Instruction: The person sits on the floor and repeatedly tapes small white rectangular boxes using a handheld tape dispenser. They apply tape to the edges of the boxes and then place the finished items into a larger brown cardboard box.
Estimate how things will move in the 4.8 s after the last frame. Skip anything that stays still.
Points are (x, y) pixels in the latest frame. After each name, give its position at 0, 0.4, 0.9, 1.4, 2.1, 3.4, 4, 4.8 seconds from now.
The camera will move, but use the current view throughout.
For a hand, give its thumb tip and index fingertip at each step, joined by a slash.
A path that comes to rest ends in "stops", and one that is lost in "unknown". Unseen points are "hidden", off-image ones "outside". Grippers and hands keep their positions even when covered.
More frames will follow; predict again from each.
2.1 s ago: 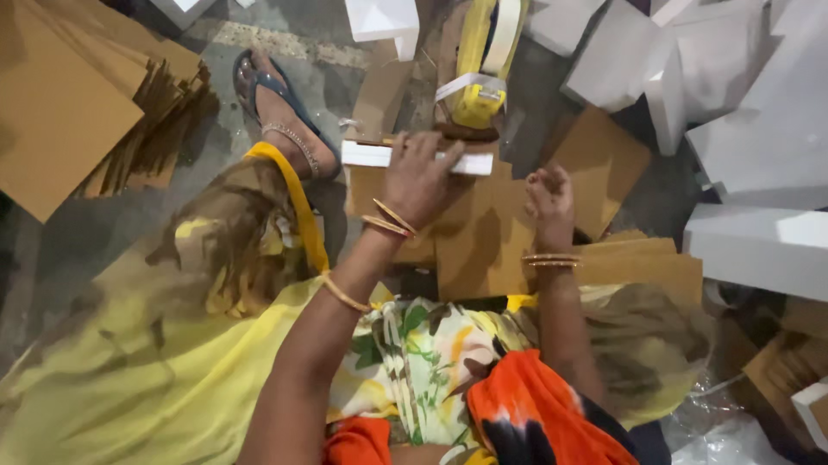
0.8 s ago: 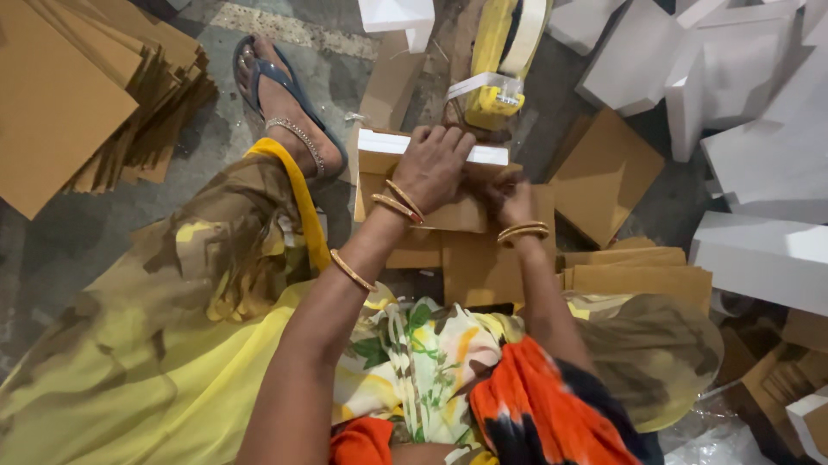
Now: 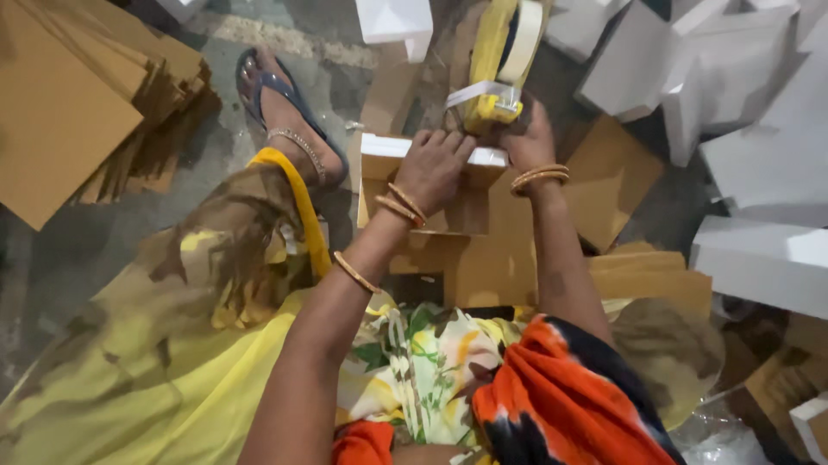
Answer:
white folded box with brown card lining: (430, 178) (444, 199) (463, 205) (499, 199) (525, 191) (523, 203) (524, 212) (525, 216)
left hand: (455, 166)/(472, 141) (469, 215)/(483, 184) (458, 189)/(474, 173) (446, 190)/(455, 163) (476, 175)/(491, 149) (456, 197)/(468, 156) (487, 213)/(488, 177) (490, 214)/(498, 185)
right hand: (495, 131)/(517, 84) (499, 189)/(498, 158) (525, 210)/(531, 187) (553, 109)/(548, 102) (482, 195)/(481, 192) (495, 149)/(522, 98) (496, 165)/(494, 168) (493, 162)/(483, 154)

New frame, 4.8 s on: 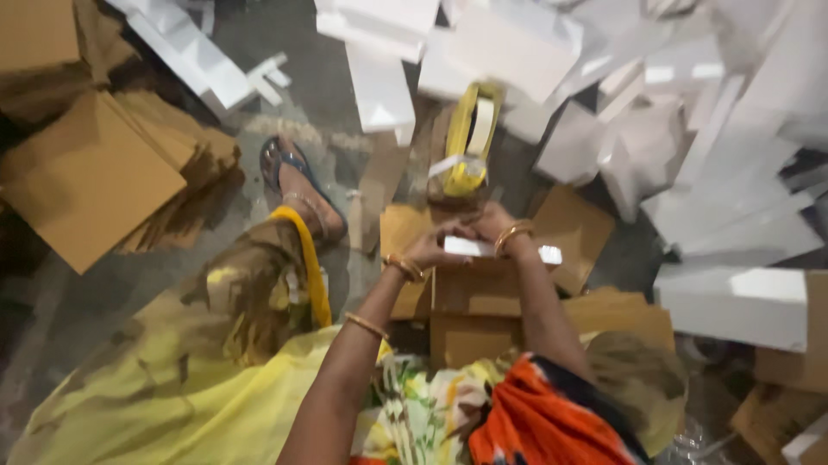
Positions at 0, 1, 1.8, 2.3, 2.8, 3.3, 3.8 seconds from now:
white folded box with brown card lining: (498, 265) (497, 260) (627, 200) hidden hidden hidden hidden
white folded box piece: (618, 174) (618, 174) (618, 174) (618, 174) (624, 133) (633, 198) (443, 244)
brown cardboard sheet: (476, 340) (476, 340) (476, 340) (476, 340) (485, 311) (448, 247) (404, 293)
left hand: (467, 263)/(472, 238) (451, 258)/(458, 229) (440, 270)/(432, 240) (450, 281)/(443, 251) (473, 293)/(471, 263) (400, 232)/(394, 224) (388, 246)/(387, 241)
right hand: (467, 221)/(458, 215) (458, 212)/(474, 206) (642, 227)/(671, 214) (522, 162)/(550, 125) (579, 178)/(609, 149) (653, 215)/(702, 201) (432, 280)/(426, 248)

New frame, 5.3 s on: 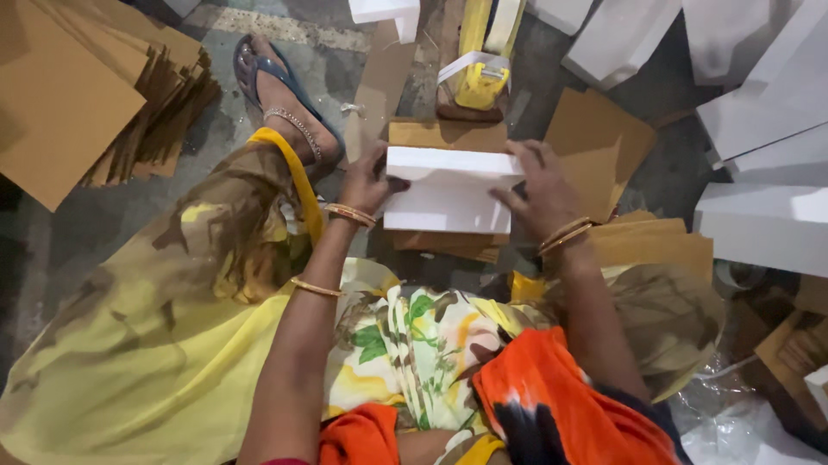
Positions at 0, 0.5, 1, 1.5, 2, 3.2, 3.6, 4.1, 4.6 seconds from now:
white folded box piece: (450, 189) (466, 181) (478, 183) (476, 185) (471, 181) (467, 190) (464, 174) (462, 166) (458, 163)
brown cardboard sheet: (599, 149) (599, 149) (612, 142) (626, 145) (582, 149) (453, 217) (461, 209) (465, 201) (457, 202)
left hand: (407, 187)/(397, 155) (436, 169)/(430, 138) (477, 180)/(468, 148) (476, 181)/(466, 154) (465, 174)/(462, 153) (482, 173)/(464, 173) (448, 178)/(456, 159) (456, 180)/(458, 151) (445, 165)/(456, 143)
right hand: (488, 193)/(510, 139) (499, 175)/(515, 150) (545, 145)/(588, 122) (612, 159)/(607, 155) (563, 221)/(584, 182) (462, 257)/(455, 217) (452, 253)/(451, 211) (552, 161)/(531, 140) (513, 180)/(512, 155)

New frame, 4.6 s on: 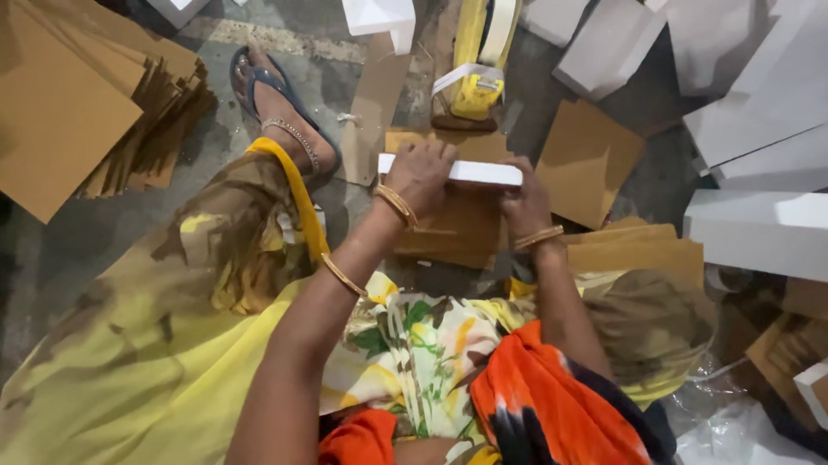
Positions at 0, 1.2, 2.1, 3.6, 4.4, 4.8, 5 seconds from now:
white folded box piece: (450, 174) (433, 154) (436, 157) (454, 177) (474, 174) (507, 167) (508, 169)
brown cardboard sheet: (450, 213) (440, 190) (441, 194) (452, 215) (465, 210) (503, 202) (507, 203)
left hand: (437, 176)/(448, 155) (429, 155)/(433, 142) (430, 160)/(435, 147) (443, 171)/(456, 154) (420, 176)/(437, 147) (450, 164)/(461, 140) (456, 172)/(461, 137)
right hand: (505, 191)/(503, 166) (481, 181)/(480, 183) (502, 129)/(517, 97) (512, 197)/(510, 168) (496, 82)/(497, 84) (455, 193)/(453, 188) (459, 192)/(456, 186)

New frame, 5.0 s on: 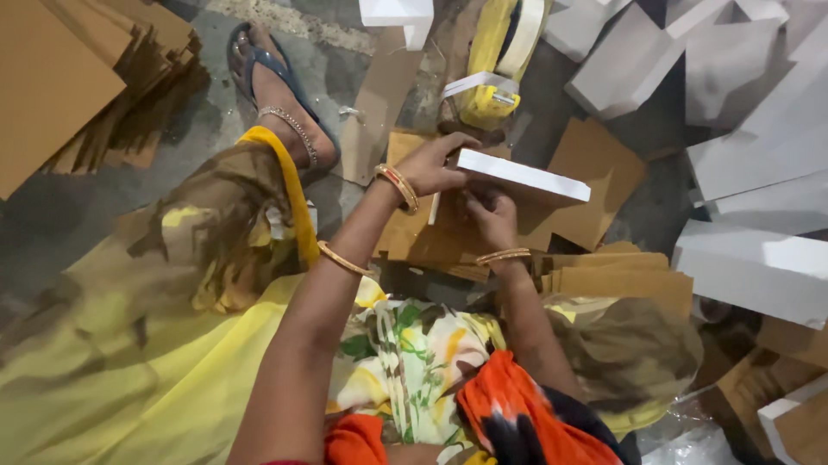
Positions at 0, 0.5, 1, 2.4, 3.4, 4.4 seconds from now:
white folded box piece: (520, 178) (523, 176) (525, 179) (513, 205) (421, 165) (435, 160)
brown cardboard sheet: (515, 213) (494, 211) (494, 215) (495, 238) (432, 212) (421, 195)
left hand: (468, 177)/(477, 141) (452, 178)/(468, 148) (455, 181)/(470, 151) (439, 213)/(446, 178) (477, 169)/(478, 137) (476, 170)/(476, 154)
right hand: (466, 196)/(463, 189) (499, 186)/(505, 180) (487, 138)/(513, 88) (458, 204)/(474, 163) (507, 203)/(531, 179) (483, 192)/(481, 189)

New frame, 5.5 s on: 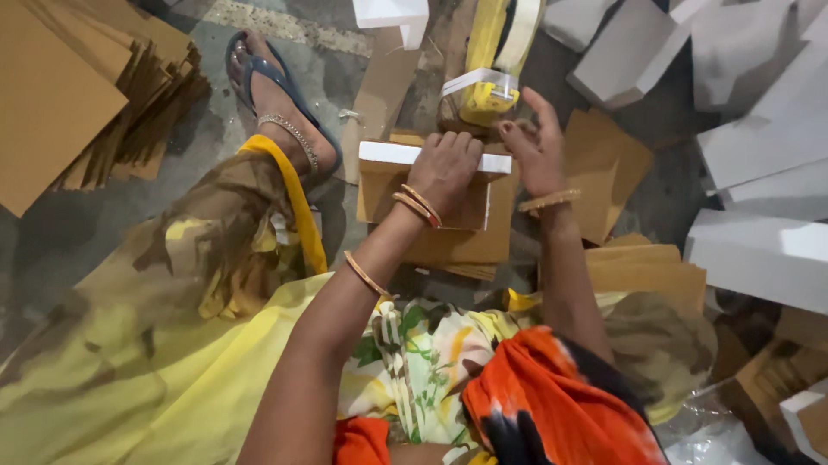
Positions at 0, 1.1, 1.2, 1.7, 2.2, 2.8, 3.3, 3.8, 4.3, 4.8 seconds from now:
white folded box piece: (435, 161) (443, 180) (444, 179) (490, 176) (485, 173) (522, 171) (525, 180) (523, 183) (517, 200) (515, 200)
brown cardboard sheet: (420, 198) (426, 218) (427, 217) (472, 211) (480, 212) (511, 206) (502, 211) (495, 216) (494, 231) (490, 232)
left hand: (469, 163)/(472, 155) (488, 200)/(480, 179) (484, 192)/(481, 176) (420, 166)/(431, 152) (436, 165)/(456, 149) (479, 176)/(477, 146) (459, 181)/(468, 155) (449, 180)/(471, 156) (446, 206)/(460, 180) (454, 208)/(469, 182)
right hand: (508, 131)/(524, 96) (522, 186)/(523, 167) (497, 203)/(499, 183) (547, 179)/(549, 166) (521, 108)/(518, 109) (469, 194)/(466, 184) (514, 157)/(521, 142) (487, 133)/(513, 78) (468, 163)/(487, 110) (466, 161)/(486, 148)

